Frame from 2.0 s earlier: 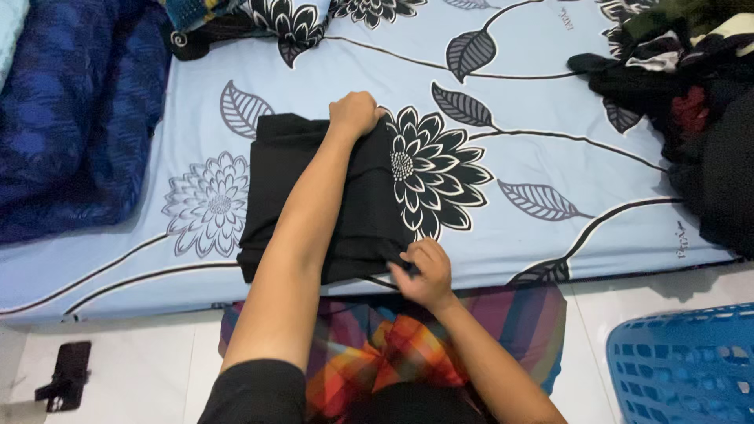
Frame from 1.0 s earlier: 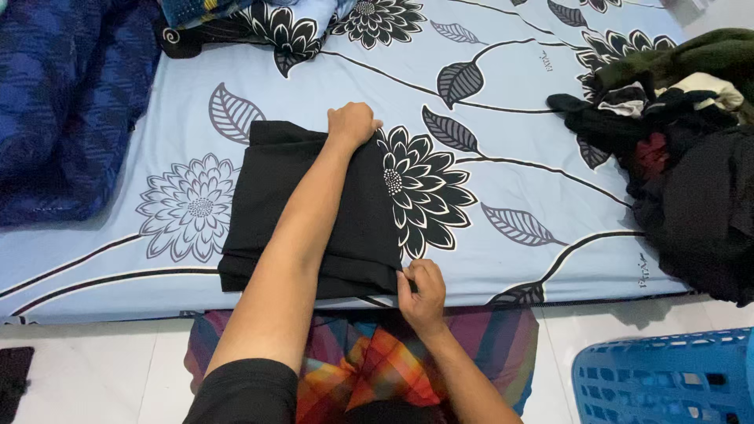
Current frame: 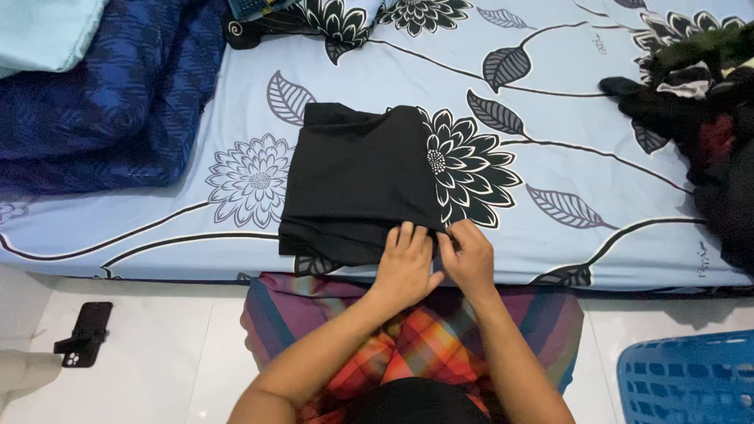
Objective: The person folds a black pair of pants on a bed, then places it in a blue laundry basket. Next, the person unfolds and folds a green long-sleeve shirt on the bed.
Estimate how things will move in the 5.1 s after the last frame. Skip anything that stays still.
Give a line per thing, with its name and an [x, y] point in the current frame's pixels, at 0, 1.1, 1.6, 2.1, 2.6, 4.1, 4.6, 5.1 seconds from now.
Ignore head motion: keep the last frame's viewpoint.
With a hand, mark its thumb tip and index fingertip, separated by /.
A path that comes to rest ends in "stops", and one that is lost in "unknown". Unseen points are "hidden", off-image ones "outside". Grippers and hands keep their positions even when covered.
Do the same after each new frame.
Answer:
black pants: [359, 183] [361, 178] [360, 179] [361, 179] [353, 174] [365, 179] [361, 181] [402, 144]
left hand: [441, 275]/[427, 237] [436, 263]/[421, 225] [409, 236]/[412, 229] [425, 246]/[422, 236] [360, 254]/[362, 235] [350, 179]/[336, 140] [313, 146]/[284, 141] [342, 119]/[323, 77]
right hand: [441, 232]/[449, 235] [440, 250]/[448, 254] [445, 245]/[451, 250] [437, 245]/[446, 249] [456, 227]/[458, 232] [389, 143]/[423, 117] [409, 153]/[435, 129] [454, 113]/[477, 77]

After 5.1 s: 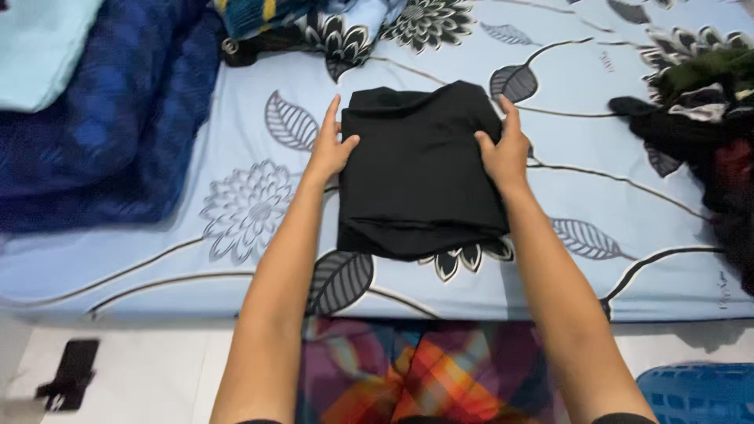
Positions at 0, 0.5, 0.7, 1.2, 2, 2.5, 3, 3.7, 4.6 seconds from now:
black pants: [422, 168] [446, 155] [441, 156] [439, 165] [445, 162] [448, 167] [446, 166] [456, 163] [449, 164]
left hand: [358, 142]/[337, 99] [370, 161]/[360, 133] [374, 216]/[376, 184] [362, 230]/[366, 227] [367, 216]/[360, 208] [376, 220]/[366, 208] [355, 219]/[356, 194] [446, 168]/[435, 135] [426, 152]/[392, 125]
right hand: [478, 136]/[504, 99] [522, 141]/[538, 130] [494, 168]/[509, 153] [385, 234]/[390, 235] [404, 219]/[404, 214] [385, 221]/[380, 206] [382, 237]/[375, 217] [387, 252]/[387, 230] [535, 144]/[550, 129]

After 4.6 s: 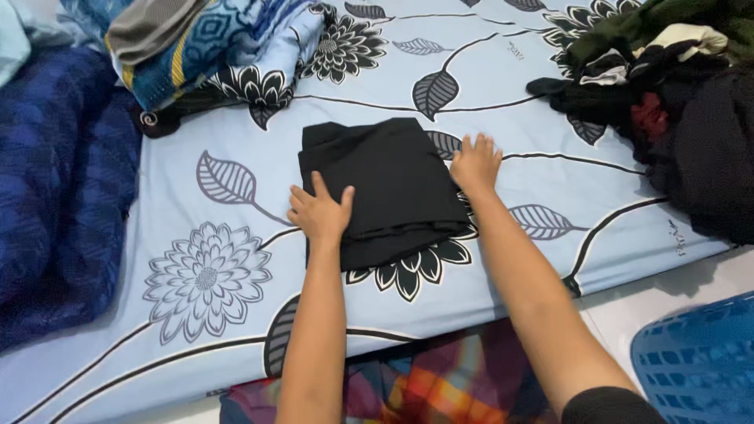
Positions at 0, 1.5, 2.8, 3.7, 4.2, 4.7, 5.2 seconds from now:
black pants: [381, 192] [379, 231] [375, 239] [370, 239] [370, 244] [376, 234] [382, 231]
left hand: [352, 187]/[312, 170] [327, 276]/[297, 238] [325, 319]/[312, 307] [310, 320]/[307, 310] [309, 363]/[312, 332] [288, 304]/[296, 305] [290, 207]/[282, 200]
right hand: [454, 154]/[464, 138] [463, 245]/[469, 223] [340, 292]/[317, 282] [334, 287]/[321, 281] [331, 304]/[321, 295] [320, 330]/[316, 303] [319, 321]/[319, 297]

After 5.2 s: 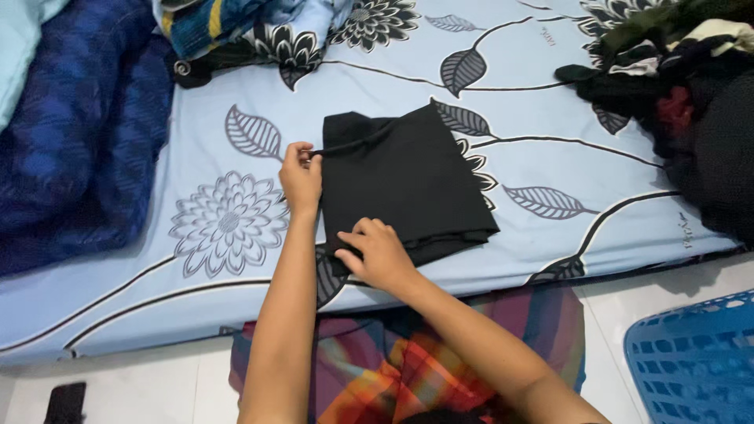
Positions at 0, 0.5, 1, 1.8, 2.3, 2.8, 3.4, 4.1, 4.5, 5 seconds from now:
left hand: [316, 156]/[309, 148] [323, 153]/[308, 143] [329, 144]/[311, 120] [331, 149]/[321, 129] [333, 195]/[329, 150] [331, 204]/[346, 183] [344, 215]/[359, 205] [332, 245]/[346, 203] [345, 185]/[343, 161] [387, 180]/[382, 142]
right hand: [339, 256]/[340, 236] [445, 95]/[439, 85] [449, 102]/[440, 101] [461, 86]/[452, 90] [480, 212]/[482, 190] [486, 224]/[490, 218] [497, 229]/[502, 227] [490, 232]/[494, 230] [469, 184]/[470, 170] [387, 163]/[390, 131]

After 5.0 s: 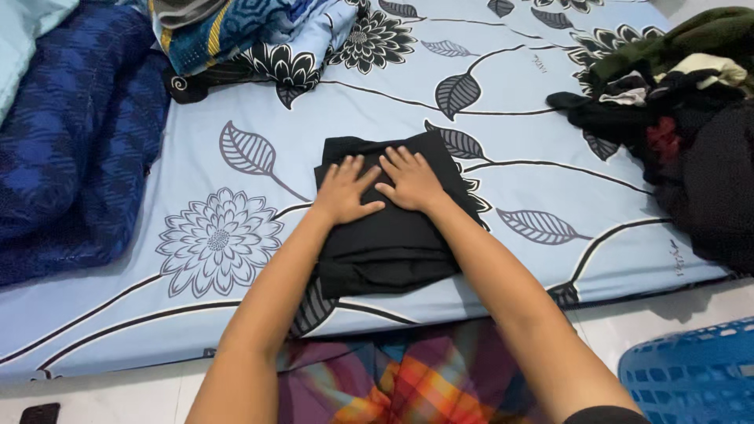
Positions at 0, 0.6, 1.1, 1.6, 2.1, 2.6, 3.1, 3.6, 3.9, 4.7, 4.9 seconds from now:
black pants: [395, 212] [394, 218] [383, 220] [390, 216] [392, 209] [439, 183] [411, 278] [392, 233] [391, 213] [377, 223] [377, 226]
left hand: [379, 207]/[374, 169] [329, 179]/[316, 157] [309, 228]/[325, 190] [312, 232]/[333, 203] [331, 215]/[329, 197] [338, 164]/[338, 157] [328, 206]/[325, 204] [325, 166]/[321, 166] [328, 161]/[323, 162] [306, 292]/[300, 285] [307, 298]/[302, 293]
right hand: [379, 189]/[383, 158] [437, 165]/[449, 148] [424, 251]/[456, 204] [350, 288]/[332, 247] [431, 219]/[430, 205] [524, 162]/[517, 143] [504, 186]/[489, 188] [442, 157]/[433, 164] [436, 136]/[424, 154] [493, 252]/[488, 247] [483, 260]/[480, 255]

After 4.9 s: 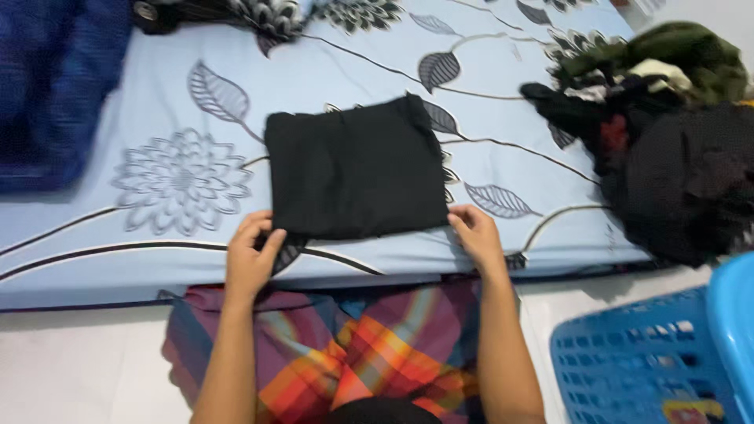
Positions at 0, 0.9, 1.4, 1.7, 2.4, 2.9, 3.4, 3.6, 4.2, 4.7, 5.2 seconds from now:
left hand: [283, 231]/[277, 226] [293, 236]/[293, 232] [295, 231]/[296, 223] [296, 233]/[303, 222] [293, 225]/[299, 230] [290, 229]/[295, 225] [287, 228]/[282, 239] [281, 225]/[282, 240] [277, 222]/[278, 230] [276, 132]/[258, 143] [269, 103]/[266, 121]
right hand: [450, 217]/[448, 213] [459, 221]/[464, 222] [455, 221]/[459, 224] [455, 218]/[460, 222] [453, 222]/[459, 224] [457, 223]/[460, 224] [456, 226]/[458, 220] [456, 198]/[452, 209] [453, 199]/[461, 210] [425, 124]/[441, 131] [417, 100]/[428, 103]

